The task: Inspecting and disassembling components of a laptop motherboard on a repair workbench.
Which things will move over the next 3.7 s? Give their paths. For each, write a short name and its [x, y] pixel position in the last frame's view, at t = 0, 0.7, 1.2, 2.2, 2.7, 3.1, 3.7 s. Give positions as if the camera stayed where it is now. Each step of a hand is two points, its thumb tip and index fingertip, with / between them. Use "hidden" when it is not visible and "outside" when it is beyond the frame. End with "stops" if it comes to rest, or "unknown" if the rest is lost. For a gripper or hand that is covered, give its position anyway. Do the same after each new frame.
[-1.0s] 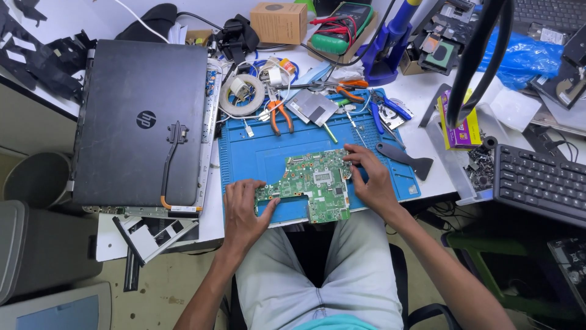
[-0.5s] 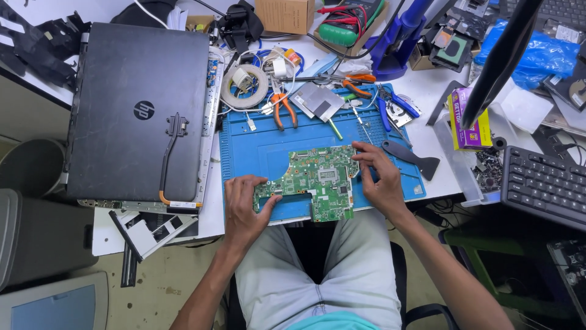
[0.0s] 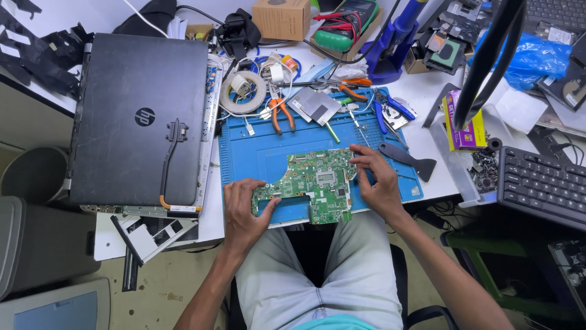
right hand: [359, 166]/[349, 162] [357, 169]/[342, 164] [349, 172]/[341, 166] [344, 192]/[341, 187] [370, 203]/[371, 193] [334, 218]/[340, 189] [332, 222]/[333, 196]

